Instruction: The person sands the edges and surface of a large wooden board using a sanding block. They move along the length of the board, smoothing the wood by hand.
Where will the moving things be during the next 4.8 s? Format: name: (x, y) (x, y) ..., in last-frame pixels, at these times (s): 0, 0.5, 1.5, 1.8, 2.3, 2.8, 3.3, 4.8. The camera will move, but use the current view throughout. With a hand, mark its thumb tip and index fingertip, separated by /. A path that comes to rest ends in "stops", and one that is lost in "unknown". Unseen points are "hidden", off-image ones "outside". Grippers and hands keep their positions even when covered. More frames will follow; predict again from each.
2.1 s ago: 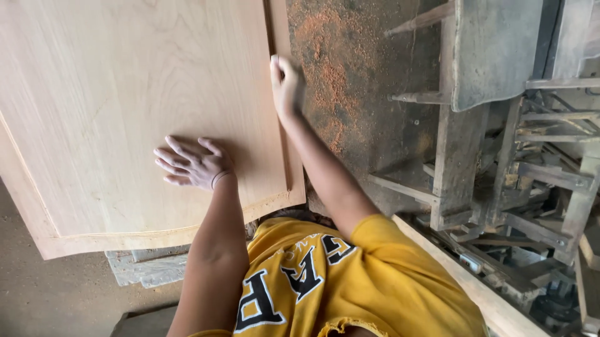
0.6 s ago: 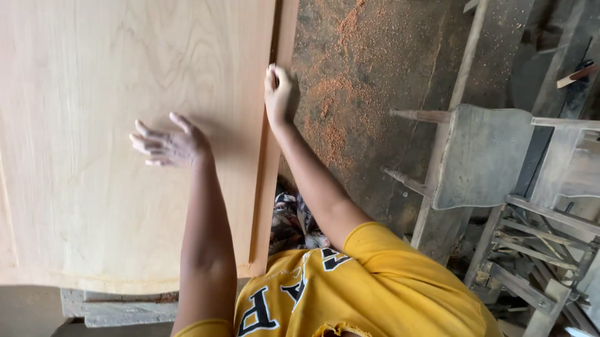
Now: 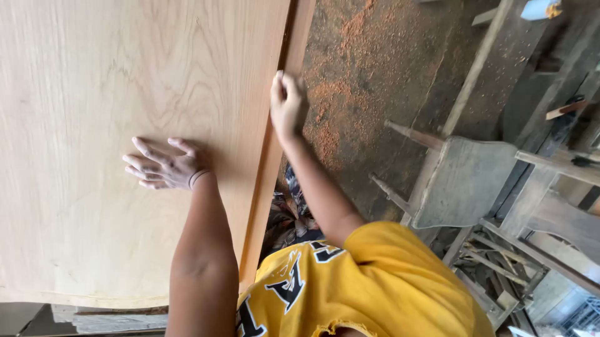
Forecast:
pink sanding block: (278, 86) (278, 90) (278, 97) (274, 90) (282, 64) (283, 61) (282, 57) (302, 86)
left hand: (172, 141)/(134, 141) (170, 138)/(133, 139) (181, 181)/(150, 180) stops

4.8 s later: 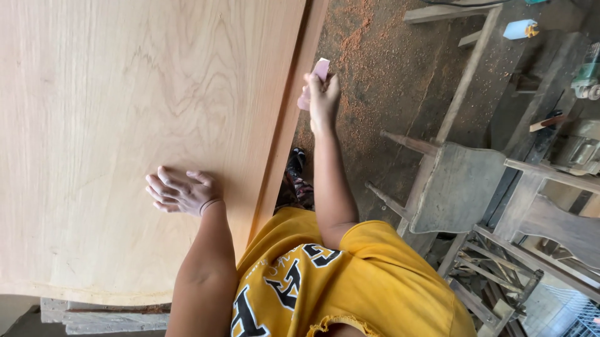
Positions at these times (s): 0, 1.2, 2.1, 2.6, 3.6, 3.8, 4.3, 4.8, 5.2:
pink sanding block: (314, 82) (302, 76) (300, 80) (311, 57) (298, 62) (299, 61) (304, 51) (300, 70) (306, 34)
right hand: (311, 75)/(316, 76) (302, 70)/(308, 64) (298, 75)/(301, 71) (312, 52)/(327, 32) (297, 59)/(303, 49) (298, 58)/(311, 40) (303, 47)/(314, 30) (300, 62)/(313, 43) (305, 34)/(322, 16)

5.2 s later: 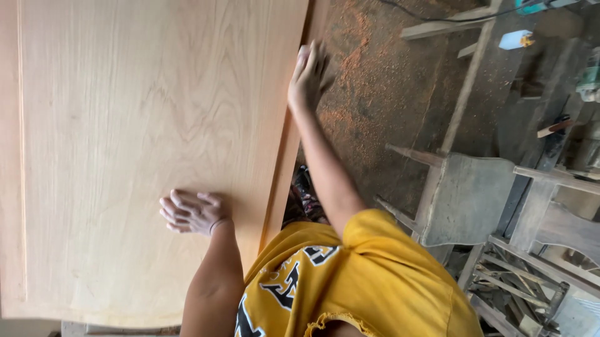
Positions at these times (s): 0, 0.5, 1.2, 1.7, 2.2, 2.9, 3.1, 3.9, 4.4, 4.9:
pink sanding block: (302, 59) (300, 65) (293, 84) (294, 89) (299, 83) (305, 49) (301, 73) (305, 54) (308, 45) (306, 37)
right hand: (301, 59)/(316, 42) (300, 62)/(314, 45) (290, 80)/(309, 61) (290, 85)/(306, 67) (295, 81)/(308, 64) (300, 49)/(313, 33) (298, 68)/(311, 51) (300, 53)/(311, 39) (303, 45)/(315, 31) (303, 35)/(315, 21)

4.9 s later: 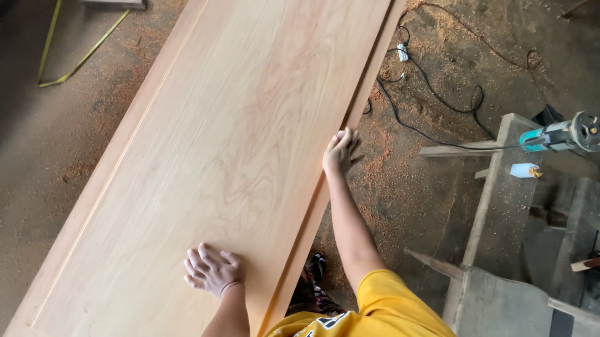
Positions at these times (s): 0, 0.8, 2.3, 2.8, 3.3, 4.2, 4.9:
pink sanding block: (338, 139) (331, 159) (352, 94) (352, 97) (355, 95) (346, 120) (347, 123)
left hand: (225, 253)/(201, 246) (226, 253)/(202, 245) (249, 175)/(223, 173) (248, 176)/(220, 178) (251, 178)/(223, 180) stops
right hand: (336, 137)/(347, 130) (332, 155)/(340, 147) (349, 95)/(363, 86) (350, 97)/(361, 91) (354, 94)/(366, 87) (343, 114)/(351, 103) (345, 123)/(356, 111)

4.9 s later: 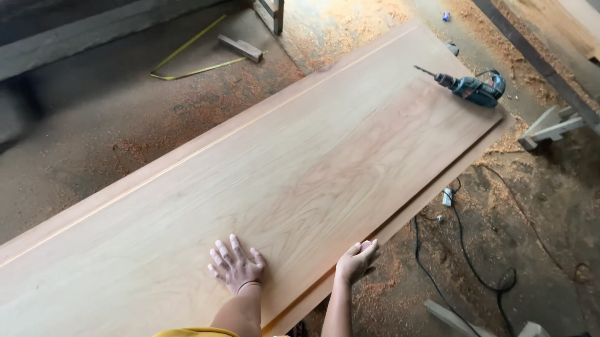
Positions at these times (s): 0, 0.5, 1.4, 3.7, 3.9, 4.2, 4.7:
pink sanding block: (364, 247) (383, 229) (371, 236) (368, 237) (357, 246) (381, 213) (395, 220)
right hand: (362, 246)/(378, 241) (382, 230)/(395, 226) (368, 235)/(384, 232) (363, 235)/(380, 232) (350, 246)/(371, 241) (375, 212)/(394, 208) (392, 219)/(409, 218)

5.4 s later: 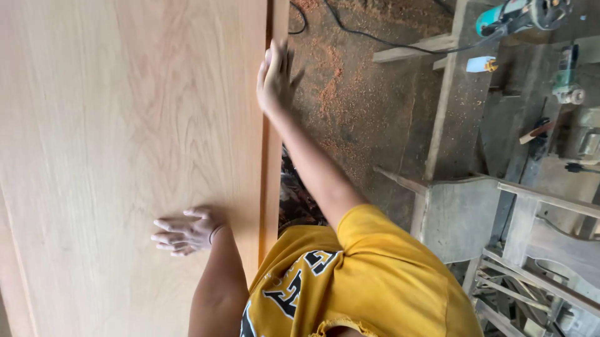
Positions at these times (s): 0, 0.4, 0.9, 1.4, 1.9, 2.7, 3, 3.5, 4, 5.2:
pink sanding block: (269, 60) (267, 96) (267, 47) (272, 43) (273, 57) (267, 83) outside outside hidden outside
left hand: (182, 212)/(155, 224) (185, 214)/(155, 223) (182, 214)/(154, 225) (183, 213)/(155, 225) (187, 212)/(155, 223) (180, 212)/(153, 223) (183, 213)/(154, 223) (188, 194)/(170, 197) (179, 29)/(146, 33) (176, 21)/(139, 22)
right hand: (266, 61)/(274, 39) (263, 98)/(271, 77) (263, 50)/(278, 30) (273, 42)/(281, 21) (268, 63)/(282, 41) (264, 86)/(274, 65) outside outside outside outside

